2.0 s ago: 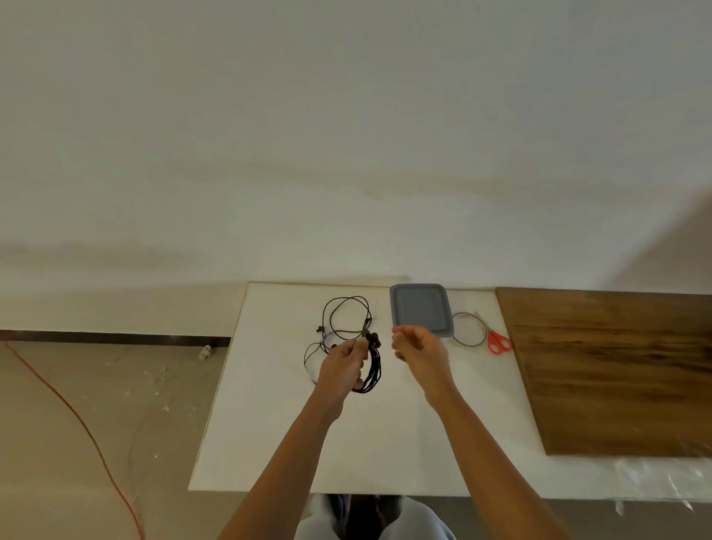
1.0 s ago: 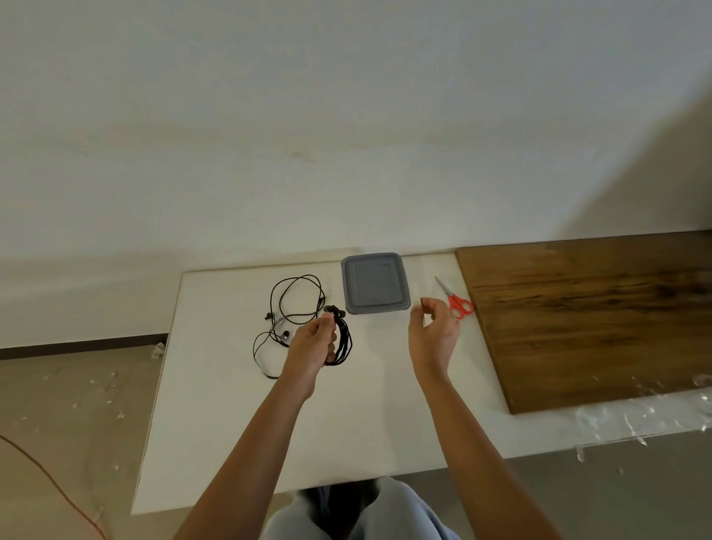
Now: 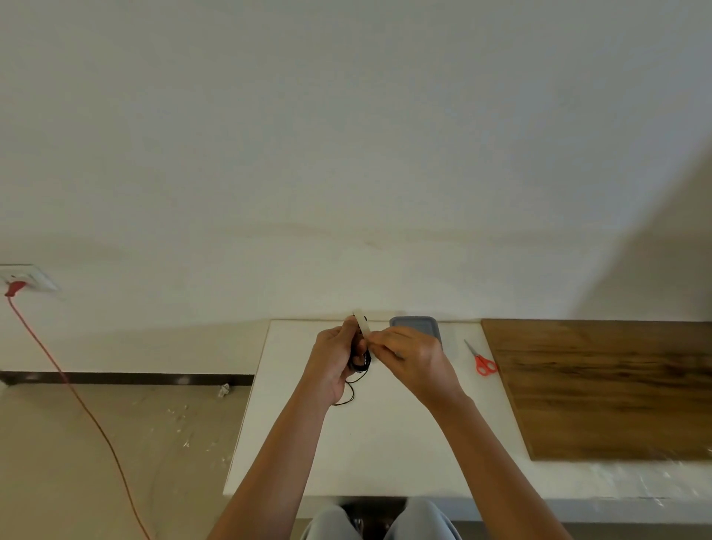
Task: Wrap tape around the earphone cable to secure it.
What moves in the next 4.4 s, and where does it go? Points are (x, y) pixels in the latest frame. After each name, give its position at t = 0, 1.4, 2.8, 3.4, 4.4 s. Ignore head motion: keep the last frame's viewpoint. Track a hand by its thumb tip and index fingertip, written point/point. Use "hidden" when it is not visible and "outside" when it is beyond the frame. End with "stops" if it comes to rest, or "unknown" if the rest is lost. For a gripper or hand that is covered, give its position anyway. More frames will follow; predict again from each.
coiled black earphones: (359, 356) (362, 339) (350, 352) (353, 354) (367, 366)
roll of clear tape: (363, 327) (383, 394) (372, 397) (359, 399) (349, 404)
left hand: (357, 317)/(373, 335) (392, 357)/(382, 350) (372, 371)/(368, 367) (372, 359)/(365, 373) (367, 366)/(349, 355)
right hand: (374, 343)/(370, 340) (389, 349)/(383, 351) (363, 330)/(357, 339) (364, 332)/(356, 341) (359, 352)/(357, 361)

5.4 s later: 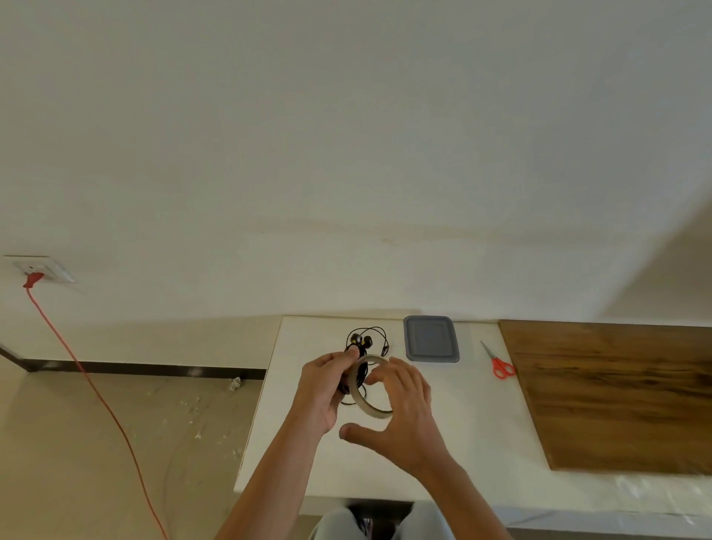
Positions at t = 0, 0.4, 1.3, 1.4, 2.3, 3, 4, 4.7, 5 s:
coiled black earphones: (354, 367) (344, 364) (365, 359) (370, 361) (377, 366) (383, 366) (375, 370) (370, 376) (370, 376)
roll of clear tape: (373, 386) (372, 378) (392, 372) (395, 372) (396, 362) (400, 364) (395, 367) stops
red-handled scissors: (498, 364) (498, 364) (498, 364) (498, 364) (498, 364) (468, 379) (413, 404) (378, 393) (378, 393)
left hand: (360, 352)/(362, 364) (344, 347)/(349, 354) (354, 344)/(362, 360) (360, 348)/(366, 367) (371, 356)/(375, 364) (378, 354)/(383, 363) (370, 358)/(373, 364) (366, 363)/(370, 371) (366, 365)/(368, 373)
right hand: (342, 426)/(361, 389) (370, 389)/(367, 390) (391, 380)/(394, 387) (394, 385)/(396, 390) (482, 379)/(491, 368) (473, 387)/(473, 388) (405, 419)/(408, 409) (373, 396)/(371, 402) (373, 400)/(373, 399)

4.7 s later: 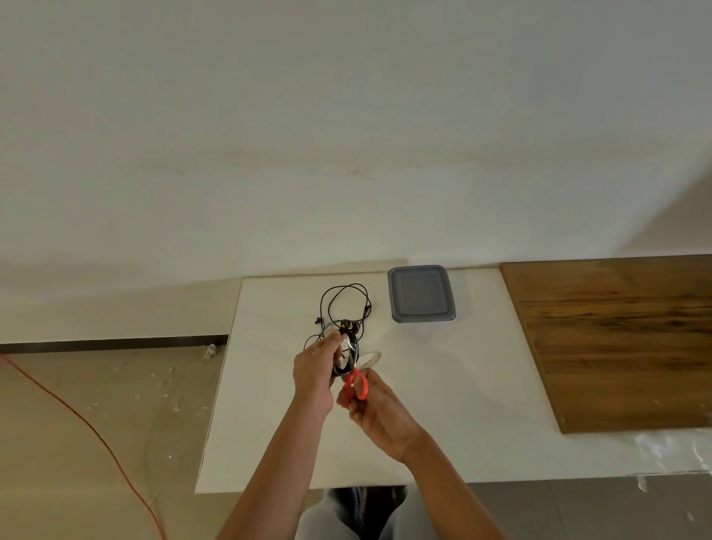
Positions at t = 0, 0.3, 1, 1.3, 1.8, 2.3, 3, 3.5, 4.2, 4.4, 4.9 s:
roll of clear tape: (368, 362) (367, 363) (368, 360) (366, 359) (375, 352) (367, 344) (370, 333) (371, 367) stops
red-handled scissors: (355, 377) (354, 377) (354, 380) (354, 381) (362, 377) (367, 361) (371, 350) (377, 355) (419, 377) (414, 373) hidden
right hand: (350, 379)/(349, 383) (351, 381)/(350, 380) (351, 391)/(350, 378) (353, 391)/(350, 379) (358, 387)/(356, 373) (367, 367)/(358, 365) (371, 350)/(361, 355) (375, 361)/(365, 360) (423, 375)/(430, 383) (417, 370)/(421, 378) (372, 331)/(372, 323)

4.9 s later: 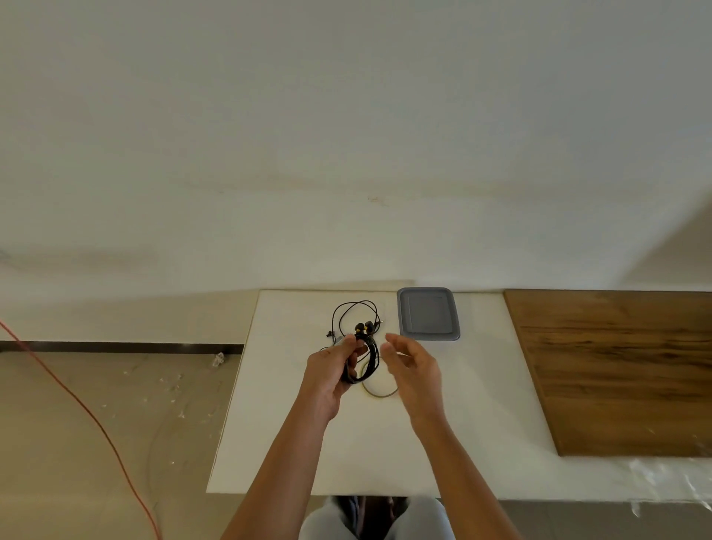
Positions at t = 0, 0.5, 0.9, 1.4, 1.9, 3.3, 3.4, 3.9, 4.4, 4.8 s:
coiled black earphones: (366, 355) (367, 351) (366, 344) (365, 337) (363, 350) (364, 364) (364, 366) (361, 372) (357, 374) (355, 381)
left hand: (355, 338)/(365, 346) (357, 327)/(372, 342) (356, 324)/(370, 335) (358, 326)/(370, 331) (361, 334)/(367, 336) (363, 363)/(372, 354) (366, 364)/(372, 353) (365, 367)/(354, 366) (360, 368)/(354, 363) (354, 363)/(356, 360)
right hand: (384, 345)/(385, 337) (375, 336)/(377, 337) (373, 347)/(374, 349) (363, 341)/(365, 347) (360, 344)/(360, 366) (363, 362)/(352, 365) (363, 362)/(353, 367) (364, 365)/(351, 363) (366, 360)/(352, 362) (365, 359)/(350, 375)

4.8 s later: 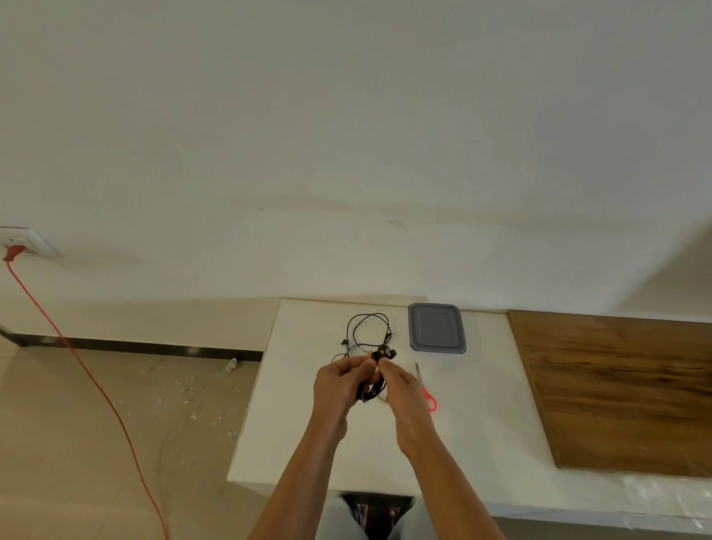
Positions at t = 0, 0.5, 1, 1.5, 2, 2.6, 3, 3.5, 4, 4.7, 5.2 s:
coiled black earphones: (373, 380) (369, 385) (368, 384) (364, 385) (364, 381) (360, 375) (359, 371) (359, 368) (365, 373) (362, 379) (358, 383)
left hand: (372, 363)/(373, 362) (372, 364)/(376, 364) (371, 361)/(374, 368) (363, 365)/(369, 367) (363, 358)/(370, 359) (357, 353)/(362, 356) (353, 343)/(359, 344) (361, 349)/(368, 350) (368, 362)/(347, 352) (365, 372)/(355, 365) (362, 367)/(360, 369)
right hand: (381, 360)/(369, 373) (377, 350)/(374, 353) (367, 355)/(364, 352) (373, 364)/(376, 356) (380, 367)/(377, 365) (370, 372)/(366, 367) (372, 373)/(361, 359) (364, 358)/(360, 358) (367, 365)/(360, 363) (359, 361)/(358, 367) (364, 362)/(354, 363)

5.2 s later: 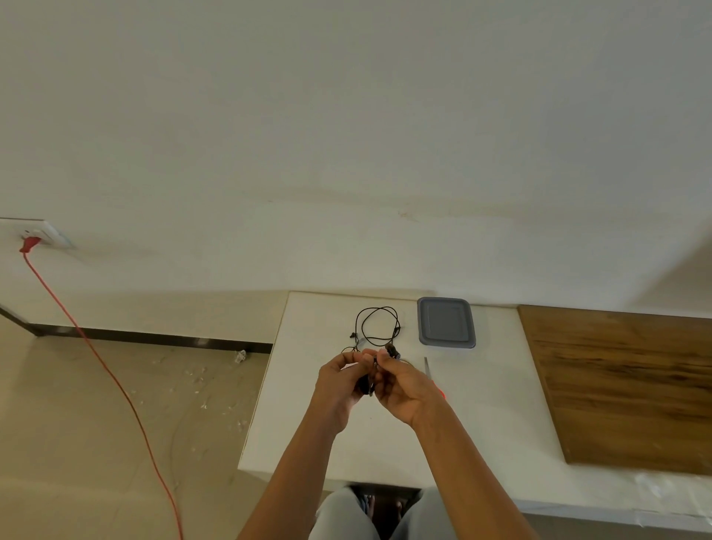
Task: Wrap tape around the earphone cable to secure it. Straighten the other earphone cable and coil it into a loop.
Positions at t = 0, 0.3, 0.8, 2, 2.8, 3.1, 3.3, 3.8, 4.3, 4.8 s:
coiled black earphones: (368, 376) (364, 372) (335, 404) (302, 409) stops
loose black earphones: (376, 328) (376, 328) (376, 328) (357, 337) (359, 412) (364, 464) (378, 502) (352, 437) (458, 452) (439, 520)
left hand: (372, 361)/(370, 362) (351, 359)/(361, 357) (326, 394)/(327, 394) (331, 392)/(344, 371) (354, 299)/(357, 325) (359, 293)/(366, 318) (330, 278)/(333, 300) (343, 308)/(352, 322) (302, 321)/(306, 330) (357, 344)/(360, 359)
right hand: (374, 355)/(364, 357) (386, 366)/(382, 375) (349, 408)/(347, 402) (356, 384)/(351, 385) (419, 303)/(413, 309) (380, 331)/(375, 342) (389, 338)/(393, 372) (365, 358)/(366, 336) (424, 303)/(408, 318) (368, 342)/(363, 368)

